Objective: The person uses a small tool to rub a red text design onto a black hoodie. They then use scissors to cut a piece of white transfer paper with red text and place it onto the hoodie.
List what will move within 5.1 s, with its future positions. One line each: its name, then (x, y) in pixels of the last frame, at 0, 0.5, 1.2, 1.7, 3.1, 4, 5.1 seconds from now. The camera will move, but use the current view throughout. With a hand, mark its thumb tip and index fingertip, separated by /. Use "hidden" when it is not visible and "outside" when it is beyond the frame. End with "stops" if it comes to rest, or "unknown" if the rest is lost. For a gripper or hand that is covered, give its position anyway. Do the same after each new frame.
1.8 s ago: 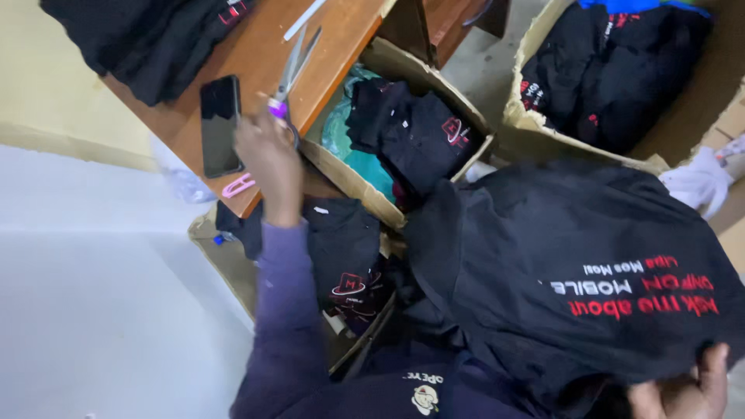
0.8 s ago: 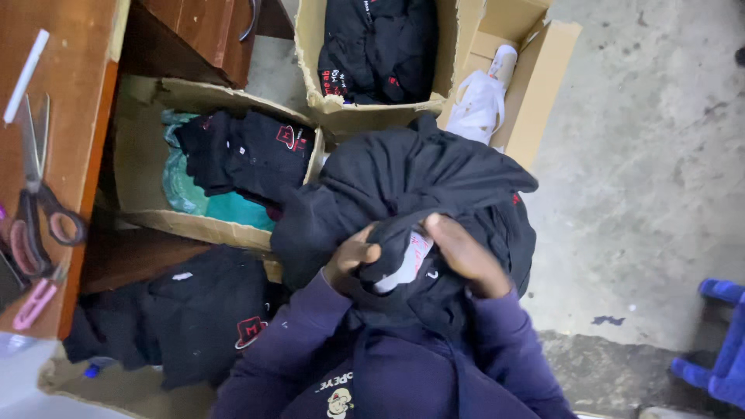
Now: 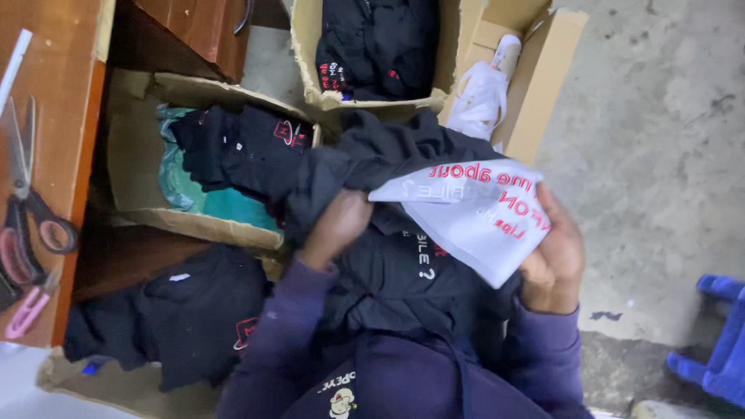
black shirt with red and white text: (402, 180) (401, 185) (408, 189) (391, 178) (371, 177) (367, 173) (371, 161)
white backing sheet with red text: (471, 215) (449, 270) (438, 240) (377, 216) (374, 200) (438, 178) (456, 199)
left hand: (377, 214)/(366, 222) (371, 205)/(387, 191) (388, 198)/(386, 190) (299, 172)/(301, 149) (289, 116)/(292, 149) (413, 225)/(417, 182) (417, 201)/(437, 169)
right hand: (540, 194)/(514, 188) (489, 280)/(481, 258) (495, 253)/(503, 246) (469, 278)/(457, 273) (459, 252)/(444, 254) (494, 225)/(494, 218) (453, 244)/(456, 252)

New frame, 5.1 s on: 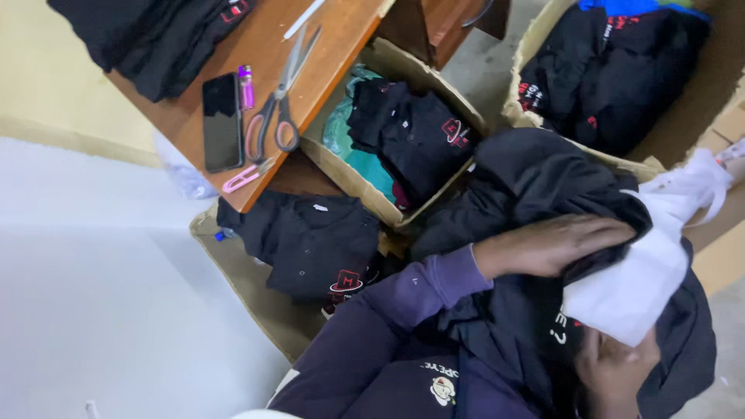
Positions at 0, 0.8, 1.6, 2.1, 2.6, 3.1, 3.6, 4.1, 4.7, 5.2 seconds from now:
large black-handled scissors: (281, 94) (289, 88) (522, 343) (552, 321) (544, 317) (472, 322) (491, 325) (497, 313) (500, 279) (485, 257)
black shirt with red and white text: (553, 198) (559, 210) (600, 226) (574, 231) (536, 225) (525, 226) (515, 227) (499, 218) (497, 214) (528, 199)
white backing sheet with red text: (629, 279) (657, 259) outside (701, 261) (646, 256) (619, 249) (592, 261) (557, 242) (546, 242) (567, 266)
left hand: (587, 260)/(634, 241) (292, 121)/(258, 144) (483, 376)/(482, 361) (515, 361)/(510, 340) (498, 352)/(490, 337) (433, 353)/(430, 333) (456, 368)/(446, 354) (485, 377)/(486, 373) (496, 334)/(493, 347) (442, 275)/(434, 272)
right hand: (598, 322)/(596, 331) (659, 336)/(643, 366) (739, 328)/(692, 336) (660, 339)/(625, 346) (607, 337)/(597, 357) (608, 317)/(590, 332) (543, 337)/(529, 342) (513, 341)/(505, 338) (508, 345)/(500, 345) (636, 319)/(614, 294)

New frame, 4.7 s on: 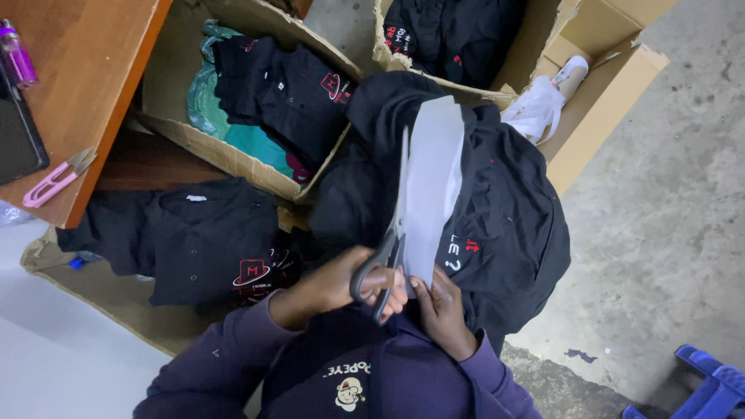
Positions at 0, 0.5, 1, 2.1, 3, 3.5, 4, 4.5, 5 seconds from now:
large black-handled scissors: (397, 227) (380, 209) (380, 225) (357, 229) (398, 236) (390, 241) (391, 249) (395, 163) (385, 154)
black shirt with red and white text: (384, 163) (408, 141) (405, 139) (417, 140) (422, 145) (420, 149) (434, 151) (429, 161) (463, 153)
white backing sheet with red text: (433, 180) (453, 199) (440, 207) (462, 223) (473, 227) (454, 254) (519, 244) (470, 270) (545, 196)
left hand: (403, 281)/(404, 294) (344, 237)/(335, 237) (359, 266)/(347, 260) (320, 256)/(319, 242) (359, 277)/(358, 261) (348, 273)/(343, 263) (350, 279)/(352, 263) (404, 223)/(391, 200) (441, 214)/(431, 202)
right hand: (417, 287)/(411, 288) (513, 232)/(494, 215) (435, 220)/(440, 215) (465, 210)/(467, 219) (471, 241)/(465, 235) (451, 250)/(451, 242) (555, 231)/(531, 234) (456, 257)/(466, 262) (543, 193)/(542, 192)

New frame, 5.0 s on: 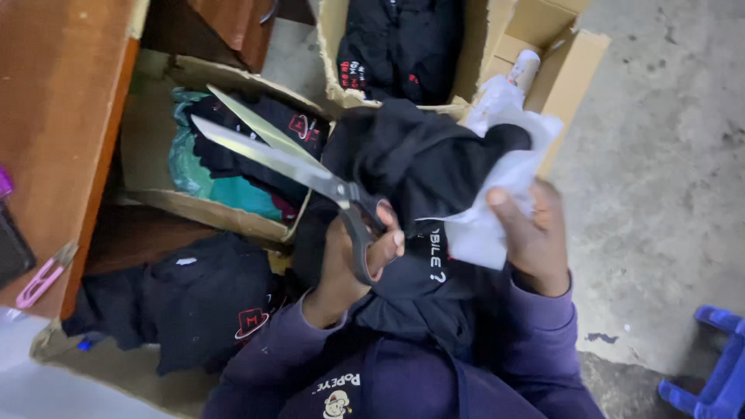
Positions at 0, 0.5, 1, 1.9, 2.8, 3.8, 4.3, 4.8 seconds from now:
large black-handled scissors: (340, 191) (403, 310) (374, 311) (380, 304) (378, 290) (381, 303) (378, 222) (445, 166)
black shirt with red and white text: (413, 175) (411, 190) (414, 195) (388, 197) (387, 201) (394, 205) (384, 204) (391, 194)
white backing sheet with red text: (498, 198) (488, 254) (485, 259) (454, 265) (467, 268) (486, 272) (460, 265) (470, 264)
left hand: (403, 236)/(393, 225) (379, 348)/(372, 326) (359, 344)/(349, 338) (357, 353)/(352, 341) (344, 323)/(339, 306) (356, 336)/(347, 330) (395, 288)/(379, 268) (440, 213)/(430, 195)
right hand: (495, 196)/(496, 194) (468, 280)/(462, 284) (470, 273)/(466, 272) (409, 305)/(406, 302) (476, 294)/(467, 275) (481, 268)/(472, 262) (446, 257)/(455, 269) (468, 242)/(469, 239)

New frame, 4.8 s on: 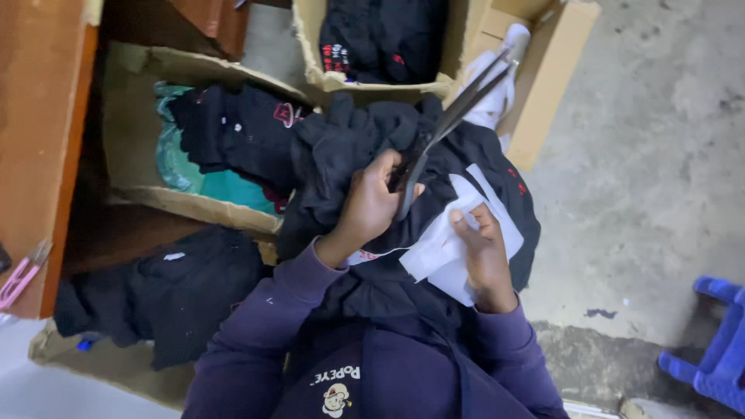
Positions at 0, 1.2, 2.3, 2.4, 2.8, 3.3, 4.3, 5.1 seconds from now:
large black-handled scissors: (426, 143) (361, 303) (384, 263) (386, 260) (383, 261) (384, 249) outside (432, 172)
black shirt with red and white text: (372, 175) (379, 178) (366, 185) (367, 184) (363, 180) (364, 181) outside (354, 41)
white backing sheet with red text: (456, 242) (470, 238) (452, 248) (452, 246) (447, 246) (448, 254) (514, 89) (488, 93)
black shirt with red and white text: hidden hidden hidden hidden hidden (460, 237) (460, 237) (399, 188)
left hand: (423, 192)/(412, 174) (336, 350)/(326, 347) (370, 308)/(365, 278) (371, 308)/(368, 276) (365, 310)/(362, 274) (371, 305)/(368, 305) outside (452, 234)/(452, 201)
right hand: (453, 220)/(454, 217) (450, 231)/(442, 227) (402, 262)/(421, 277) (401, 263)/(436, 279) (400, 266)/(411, 270) (393, 262)/(386, 255) (532, 90)/(518, 96) (444, 235)/(462, 194)

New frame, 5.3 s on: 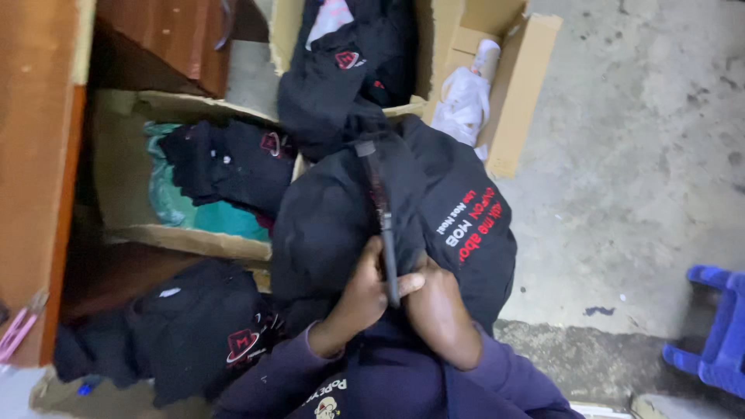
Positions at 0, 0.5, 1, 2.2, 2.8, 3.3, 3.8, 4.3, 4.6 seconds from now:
large black-handled scissors: (384, 218) (452, 288) (281, 158) (334, 161) (266, 187) (232, 170) (304, 202) (279, 137) (284, 122)
black shirt with red and white text: (361, 227) (387, 246) (370, 223) (385, 203) (376, 196) (370, 191) (368, 186) (363, 191) (369, 204)
white backing sheet with red text: hidden hidden (364, 251) (445, 215) (386, 212) (382, 196) (407, 191) (387, 208) (401, 191)
left hand: (419, 282)/(403, 237) (437, 358)/(433, 335) (322, 211)/(309, 197) (365, 208)/(360, 199) (323, 245)/(313, 232) (299, 203)/(291, 196) (360, 214)/(335, 198) (318, 164)/(308, 161) (335, 145)/(308, 143)
right hand: (414, 276)/(413, 273) (390, 272)/(381, 274) (383, 271)/(406, 272) (520, 223)/(519, 218) (475, 242)/(499, 223) (472, 247)/(452, 235) (478, 212)/(473, 235) (450, 252)/(462, 273) (421, 242)/(406, 248)

